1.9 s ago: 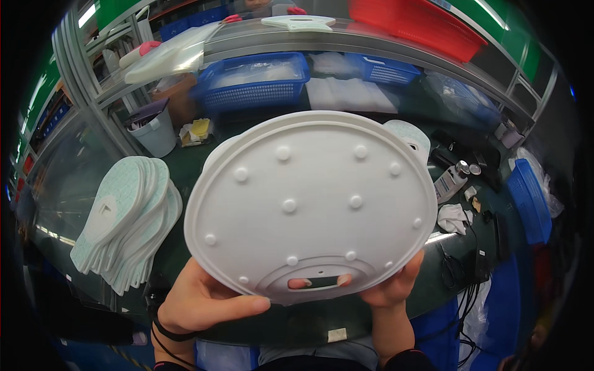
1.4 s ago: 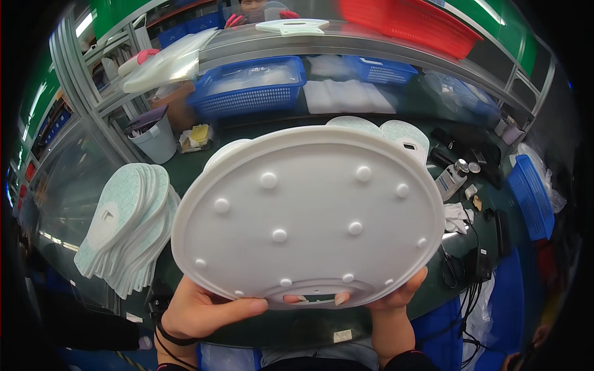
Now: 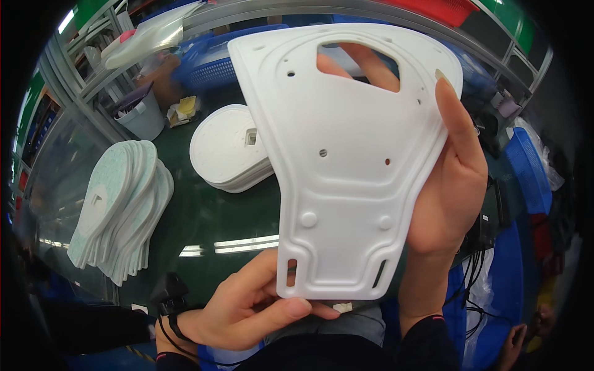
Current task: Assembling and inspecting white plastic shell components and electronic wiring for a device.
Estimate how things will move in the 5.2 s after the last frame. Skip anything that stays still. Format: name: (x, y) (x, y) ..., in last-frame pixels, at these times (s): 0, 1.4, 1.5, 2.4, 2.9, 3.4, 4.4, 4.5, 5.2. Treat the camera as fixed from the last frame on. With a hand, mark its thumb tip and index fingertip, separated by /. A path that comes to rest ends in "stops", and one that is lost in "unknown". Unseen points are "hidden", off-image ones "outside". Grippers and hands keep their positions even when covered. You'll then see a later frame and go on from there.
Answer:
white and mint flexible shell pad: (345, 139) (306, 214) (304, 216) (352, 173) (372, 151) (307, 199) (349, 244) (349, 247) (350, 260)
left hand: (304, 304)/(317, 245) (217, 216)/(221, 158) (204, 223)/(222, 169) (250, 228)/(296, 193) (334, 319)/(356, 256) (195, 135)/(229, 118) (319, 261)/(322, 245) (320, 263)/(323, 249) (340, 295)/(331, 238)
right hand: (460, 85)/(374, 43) (361, 267)/(329, 222) (362, 274)/(331, 229) (442, 151)/(372, 113) (474, 102)/(410, 55) (372, 223)/(325, 175) (355, 276)/(403, 186) (346, 282)/(391, 196) (356, 274)/(365, 244)

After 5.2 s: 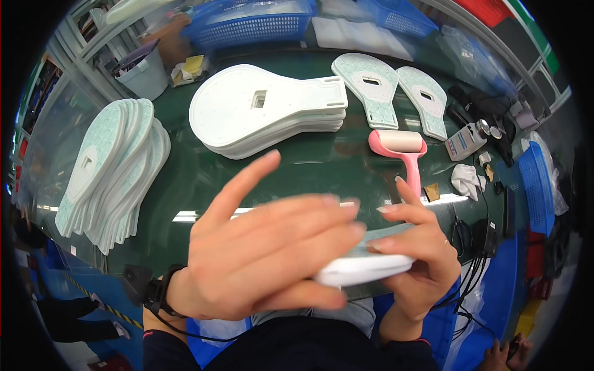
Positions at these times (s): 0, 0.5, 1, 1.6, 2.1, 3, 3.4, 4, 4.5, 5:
white and mint flexible shell pad: (362, 258) (348, 245) (352, 252) (344, 226) (328, 232) (342, 226) (348, 219) (358, 224) (359, 227) (349, 225)
small tan sandpaper piece: (432, 192) (432, 192) (432, 192) (432, 192) (422, 188) (458, 236) (366, 290) (372, 311) (377, 306) (401, 281)
left hand: (347, 303)/(343, 229) (327, 309)/(324, 222) (319, 320)/(318, 222) (299, 252)/(295, 226) (269, 250)/(266, 232) (304, 252)/(307, 230) (313, 263)/(329, 237) (313, 276)/(329, 256) (310, 278)/(326, 257) (309, 262)/(322, 242)
right hand: (364, 272)/(381, 240) (404, 240)/(415, 210) (390, 254)/(397, 212) (408, 199)/(413, 171) (419, 191)/(431, 180) (474, 219)/(488, 214) (356, 284)/(380, 269) (329, 289)/(356, 276) (327, 288)/(364, 277) (356, 260)/(389, 248)

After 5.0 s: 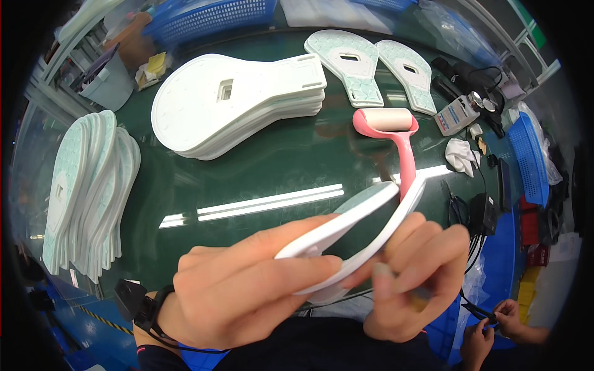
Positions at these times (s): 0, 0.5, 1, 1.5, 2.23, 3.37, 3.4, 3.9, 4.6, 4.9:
white and mint flexible shell pad: (353, 239) (362, 253) (355, 259) (350, 194) (355, 201) (341, 252) (334, 257) (354, 244) (355, 259) (332, 216)
small tan sandpaper piece: (418, 299) (429, 166) stops
left hand: (309, 284)/(324, 267) (316, 289)/(314, 212) (313, 299)/(340, 197) (299, 260)/(251, 115) (270, 268)/(239, 221) (283, 257)/(280, 226) (284, 254)/(283, 226) (277, 234)/(280, 210) (354, 331)/(348, 309) (296, 229)/(286, 167)
right hand: (366, 286)/(407, 271) (459, 172)/(460, 150) (358, 253)/(386, 175) (376, 246)/(420, 162) (378, 285)/(410, 197) (370, 298)/(413, 230) (363, 297)/(403, 236) (373, 280)/(408, 228) (372, 227)/(345, 193) (388, 202)/(318, 190)

